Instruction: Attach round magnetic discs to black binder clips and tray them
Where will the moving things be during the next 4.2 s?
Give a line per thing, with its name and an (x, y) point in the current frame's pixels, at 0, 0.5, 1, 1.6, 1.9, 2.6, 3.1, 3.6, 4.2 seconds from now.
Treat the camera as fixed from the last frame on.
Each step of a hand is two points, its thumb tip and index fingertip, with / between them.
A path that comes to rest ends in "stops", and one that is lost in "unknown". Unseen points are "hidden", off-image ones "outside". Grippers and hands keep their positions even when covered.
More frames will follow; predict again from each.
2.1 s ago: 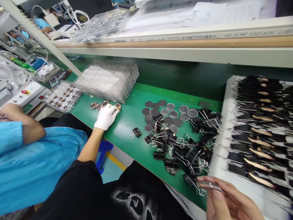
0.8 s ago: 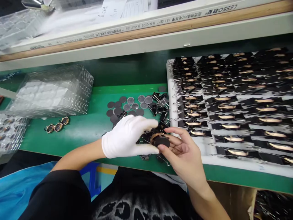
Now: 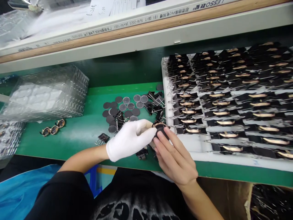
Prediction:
rose-gold watch case: (159, 127) (158, 131) (180, 142) (195, 166) (189, 167) (210, 164) (176, 157) (168, 183) (194, 173)
round black disc: (161, 131) (158, 133) (181, 145) (195, 169) (189, 170) (215, 169) (179, 161) (170, 187) (194, 175)
black binder clip: hidden hidden hidden hidden hidden (188, 136) (164, 140) (163, 156) (165, 169)
left hand: (154, 129)/(147, 137) (157, 141)/(148, 142) (158, 102)/(160, 103) (158, 100)/(150, 97) (160, 104)/(159, 101) (180, 145)/(165, 144) (163, 149)/(145, 133) (160, 167)/(138, 156) (150, 173)/(132, 173)
right hand: (157, 149)/(154, 142) (162, 153)/(210, 152) (178, 145)/(178, 140) (194, 172)/(189, 161) (190, 172)/(184, 162) (203, 170)/(206, 157) (172, 163)/(169, 153) (168, 190)/(161, 177) (190, 179)/(182, 166)

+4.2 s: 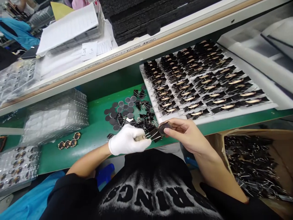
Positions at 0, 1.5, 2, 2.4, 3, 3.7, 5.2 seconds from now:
rose-gold watch case: (166, 127) (152, 126) (161, 124) (167, 119) (160, 128) (165, 121) (173, 115)
round black disc: (166, 128) (153, 127) (162, 125) (168, 120) (161, 129) (166, 123) hidden
black binder clip: (155, 134) hidden (153, 122) (148, 122) (153, 132) (161, 123) (168, 116)
left hand: (147, 139)/(136, 143) (146, 119)/(142, 129) (151, 129)/(138, 132) (144, 127)/(133, 132) (147, 134)/(132, 134) (160, 122)/(152, 132) (165, 121)/(159, 122)
right hand: (163, 129)/(161, 127) (148, 128)/(146, 125) (157, 126)/(154, 125) (162, 124)/(161, 124) (159, 133)/(157, 133) (170, 121)/(163, 115) (182, 116)/(183, 110)

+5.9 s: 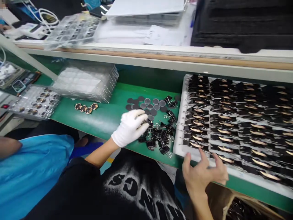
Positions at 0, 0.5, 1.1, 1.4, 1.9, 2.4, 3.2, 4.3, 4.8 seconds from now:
rose-gold watch case: hidden hidden (87, 111) (87, 113) (113, 118) (152, 141) (149, 133) (140, 148) (150, 161)
round black disc: hidden hidden hidden hidden hidden hidden (149, 137) (141, 151) (150, 164)
black binder clip: hidden hidden hidden hidden hidden hidden hidden (143, 139) (145, 154)
left hand: (146, 123)/(147, 117) (132, 133)/(128, 118) (103, 114)/(96, 108) (94, 115)/(86, 105) (118, 122)/(115, 115) (133, 121)/(126, 120) (144, 134)/(141, 136) (136, 142)/(130, 149) (142, 164)/(131, 154)
right hand: (187, 152)/(198, 149) (168, 153)/(169, 148) (167, 153)/(169, 152) (167, 151)/(167, 152) (157, 161)/(157, 150) (163, 139)/(155, 132) (155, 136)/(153, 127) (141, 149)/(139, 146) (148, 163)/(143, 163)

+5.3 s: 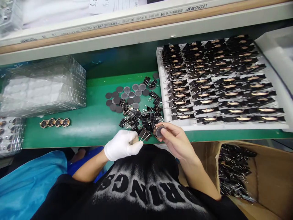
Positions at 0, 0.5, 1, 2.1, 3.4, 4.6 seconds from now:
rose-gold watch case: (160, 131) (160, 120) (157, 123) (145, 135) (159, 135) (187, 126)
round black disc: (160, 132) (161, 120) (158, 124) (145, 136) (160, 136) hidden
black binder clip: (146, 134) (152, 128) (152, 130) (145, 142) (168, 134) (193, 125)
black binder clip: hidden hidden hidden (115, 121) (147, 135) (181, 127)
left hand: (139, 141)/(128, 144) (148, 135)/(137, 140) (148, 137)/(137, 142) (111, 118)/(111, 119) (142, 140)/(130, 142) (182, 129)/(173, 123)
right hand: (161, 129)/(157, 126) (164, 117)/(160, 119) (156, 120)/(155, 120) (144, 135)/(142, 132) (156, 137)/(154, 136) (196, 131)/(202, 125)

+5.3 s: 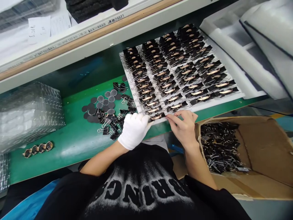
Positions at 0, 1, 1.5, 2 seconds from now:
left hand: (152, 121)/(146, 120) (146, 128)/(140, 116) (137, 131)/(131, 121) (122, 90)/(115, 78)
right hand: (169, 117)/(166, 117) (169, 118)/(167, 115) (153, 131)/(158, 125) (153, 132)/(157, 127)

